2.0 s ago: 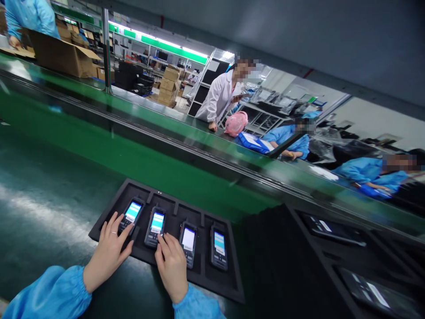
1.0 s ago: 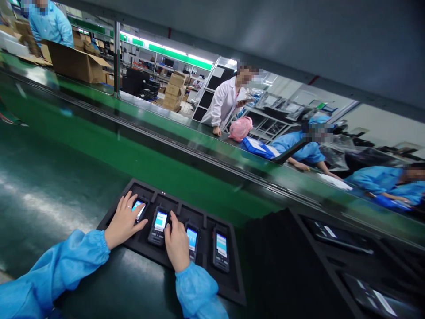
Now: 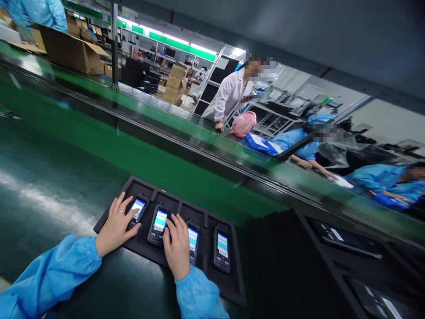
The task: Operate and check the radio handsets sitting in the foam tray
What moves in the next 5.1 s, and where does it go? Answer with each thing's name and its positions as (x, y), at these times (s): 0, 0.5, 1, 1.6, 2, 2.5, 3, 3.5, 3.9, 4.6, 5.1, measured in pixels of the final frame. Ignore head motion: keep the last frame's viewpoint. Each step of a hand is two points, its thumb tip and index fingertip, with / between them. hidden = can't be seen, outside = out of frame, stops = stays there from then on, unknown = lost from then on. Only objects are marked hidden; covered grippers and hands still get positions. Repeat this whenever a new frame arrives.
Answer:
left hand: (136, 219)/(139, 210) (135, 219)/(137, 208) (151, 243)/(158, 234) (154, 245)/(162, 235) (155, 246)/(162, 235) (162, 226)/(165, 212) (161, 225)/(163, 216) (157, 225)/(161, 214) (156, 227)/(159, 218) stops
right hand: (168, 229)/(163, 219) (206, 257)/(201, 246) (195, 263)/(188, 253) (195, 262)/(188, 255) (195, 262)/(188, 254) (197, 244)/(194, 232) (200, 245)/(194, 233) (198, 248)/(191, 239) (197, 249)/(189, 241) (239, 271)/(233, 258) (227, 268)/(219, 257)

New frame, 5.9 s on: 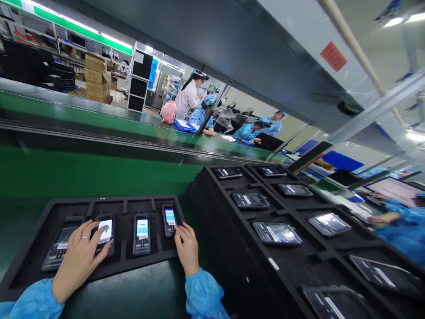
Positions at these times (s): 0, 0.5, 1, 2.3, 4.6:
left hand: (103, 238)/(107, 228) (105, 242)/(103, 228) (103, 241)/(105, 228) (103, 240)/(103, 228) (59, 229)/(55, 216)
right hand: (179, 231)/(172, 226) (179, 222)/(174, 213) (176, 216)/(171, 210) (179, 222)/(171, 218) (179, 218)/(177, 213)

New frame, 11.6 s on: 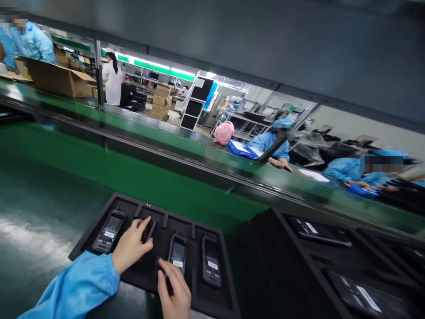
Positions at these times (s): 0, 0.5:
black radio handset: (147, 234) (145, 271)
left hand: (151, 237)/(152, 220) (152, 259)/(155, 245)
right hand: (158, 268)/(157, 262) (146, 283)/(141, 279)

